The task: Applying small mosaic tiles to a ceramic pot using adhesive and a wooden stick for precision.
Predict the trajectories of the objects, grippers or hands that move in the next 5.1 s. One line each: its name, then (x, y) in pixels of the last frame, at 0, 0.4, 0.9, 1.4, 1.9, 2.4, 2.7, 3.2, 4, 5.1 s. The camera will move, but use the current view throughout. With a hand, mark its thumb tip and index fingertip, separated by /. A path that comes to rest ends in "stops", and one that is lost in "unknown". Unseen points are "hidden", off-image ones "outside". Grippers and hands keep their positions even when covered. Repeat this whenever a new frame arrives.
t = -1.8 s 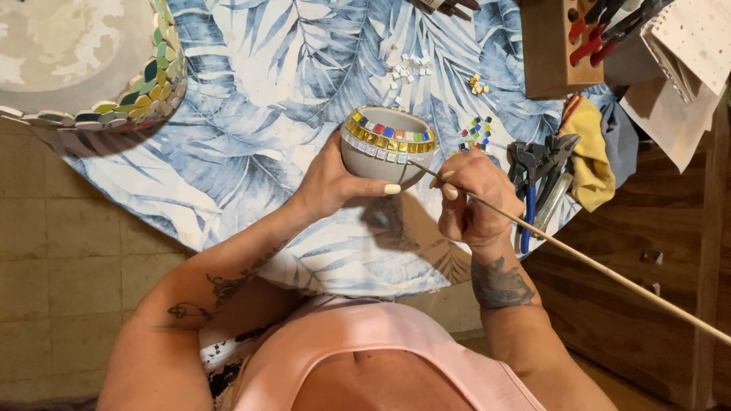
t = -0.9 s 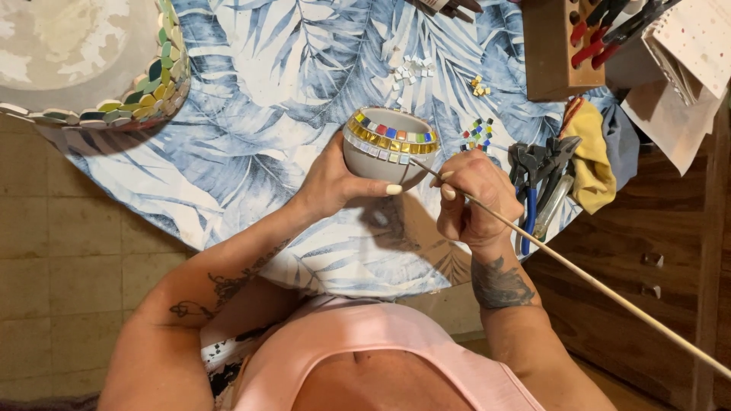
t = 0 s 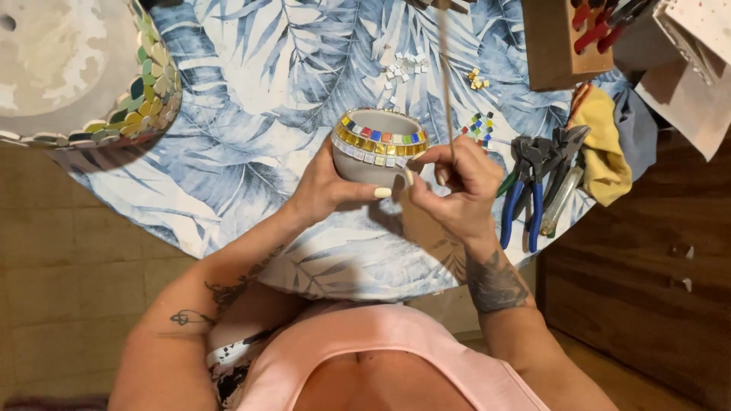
long wooden stick: (448, 97) (429, 110) (418, 141) (409, 145) (502, 113) (447, 136) (443, 149) (443, 147) (398, 223) (493, 48)
left hand: (398, 195)/(373, 130) (399, 194)/(376, 128) (395, 193)/(371, 126) (395, 194)/(369, 126) (399, 193)/(372, 127) (397, 193)/(373, 125) (399, 193)/(374, 125) (400, 193)/(376, 125) (407, 193)/(381, 123) (382, 184)/(377, 120)
right hand: (406, 169)/(423, 155) (401, 167)/(417, 154) (403, 167)/(414, 156) (405, 166)/(415, 157) (419, 167)/(434, 155) (405, 170)/(420, 157) (402, 169)/(418, 161) (404, 168)/(419, 160) (415, 172)/(415, 170) (449, 103)/(447, 89)

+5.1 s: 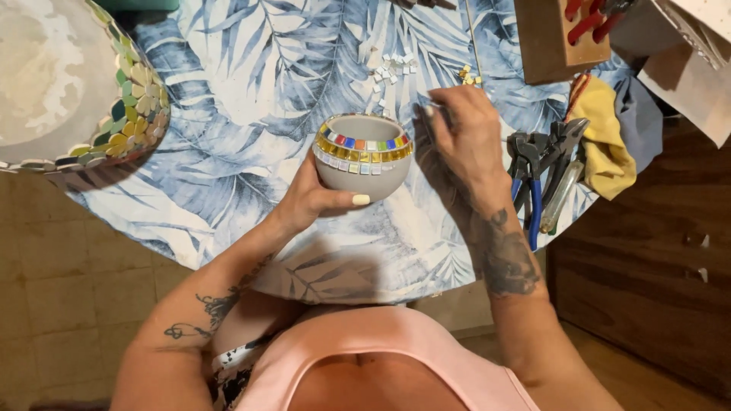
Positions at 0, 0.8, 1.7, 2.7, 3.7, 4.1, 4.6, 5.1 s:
small silver mosaic tile: hidden (408, 92) (381, 172) stops
right hand: (435, 109)/(433, 94) (416, 84)/(416, 90) (382, 174)/(391, 168) (382, 172)/(389, 162) (388, 178)/(391, 172) stops

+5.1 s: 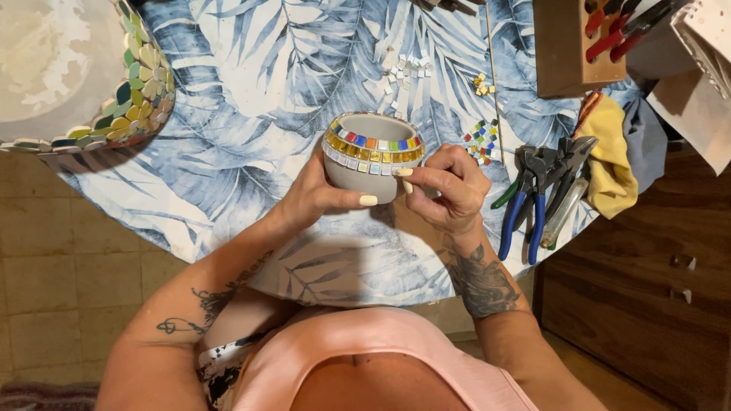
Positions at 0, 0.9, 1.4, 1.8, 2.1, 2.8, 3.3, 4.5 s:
small gray mosaic pot: (372, 156) (373, 160) (372, 166) (375, 165) (370, 165) (377, 177) stops
small silver mosaic tile: (396, 169) (405, 174) (404, 184) (405, 183) (403, 183) hidden hidden (401, 199)
left hand: (383, 201)/(364, 124) (389, 209)/(361, 130) (393, 221)/(367, 140) (393, 220)/(367, 141) (395, 219)/(367, 137) (404, 222)/(327, 161) (406, 227)/(335, 164) (411, 224)/(357, 152)
right hand: (407, 179)/(408, 177) (396, 193)/(418, 201) (396, 191)/(417, 208) (397, 189)/(420, 207) (406, 209)/(438, 179) (413, 207)/(387, 184) (414, 211)/(400, 176) (405, 223)/(425, 214)

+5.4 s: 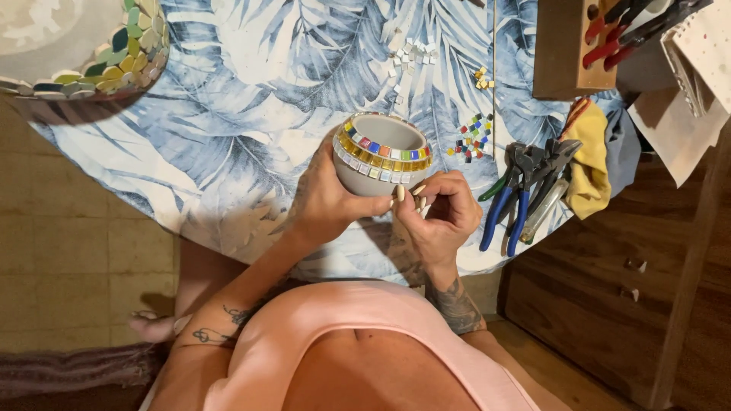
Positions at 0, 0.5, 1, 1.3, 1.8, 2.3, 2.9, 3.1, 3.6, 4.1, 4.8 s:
right hand: (398, 185)/(421, 195) (397, 186)/(420, 198) (398, 188)/(421, 195) (396, 187)/(420, 194) (397, 186)/(419, 194) (397, 186)/(419, 194) (397, 187)/(420, 192) (396, 187)/(419, 192) (398, 186)/(420, 192) (405, 196)/(404, 194) (405, 196)/(404, 191)

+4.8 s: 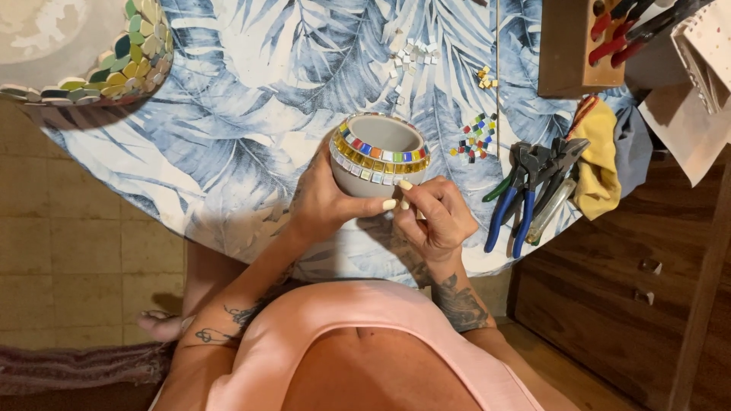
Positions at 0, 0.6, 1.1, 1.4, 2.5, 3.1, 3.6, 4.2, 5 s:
small gray mosaic pot: (379, 155) (379, 156) (379, 156) (378, 156) (395, 153) (435, 158) (438, 152) (436, 161) (398, 176)
small silver mosaic tile: (399, 179) (402, 180) (402, 181) (402, 181) hidden hidden hidden hidden (414, 198)
left hand: (401, 202)/(349, 118) (401, 203)/(348, 119) (398, 205)/(341, 123) (397, 203)/(343, 121) (427, 200)/(359, 122) (426, 238)/(383, 158) (426, 268)/(399, 186) (429, 252)/(386, 166) (434, 239)/(384, 152)
right hand: (404, 196)/(403, 191) (394, 190)/(431, 198) (393, 188)/(430, 199) (393, 187)/(429, 198) (429, 189)/(425, 149) (466, 173)/(434, 146) (459, 170)/(424, 141) (467, 181)/(444, 150) (427, 211)/(437, 186)

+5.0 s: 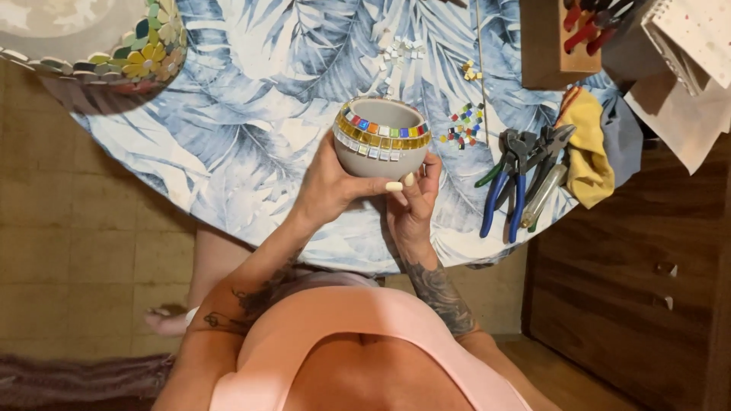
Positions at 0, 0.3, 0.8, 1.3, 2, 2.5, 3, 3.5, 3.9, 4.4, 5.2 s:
small gray mosaic pot: (380, 139) (362, 137) (353, 132) stops
small silver mosaic tile: (394, 155) (376, 149) (375, 149) (372, 147) (369, 146) (368, 145) (366, 145) stops
left hand: (411, 186)/(367, 118) (389, 179)/(351, 122) (367, 173)/(317, 116) (369, 165)/(319, 121) (368, 167)/(320, 120) (368, 170)/(319, 117) (367, 167)/(318, 121) (368, 170)/(316, 117) (366, 168)/(319, 117) (368, 167)/(321, 118) (363, 170)/(315, 120)
right hand: (409, 175)/(420, 155) (405, 168)/(410, 145) (363, 159)/(401, 163) (366, 151)/(400, 165) (365, 153)/(388, 150) (367, 152)/(383, 145) (366, 150)/(375, 143) (370, 150)/(375, 142) (372, 151)/(375, 143) (364, 153)/(375, 145) (363, 153)/(372, 145)

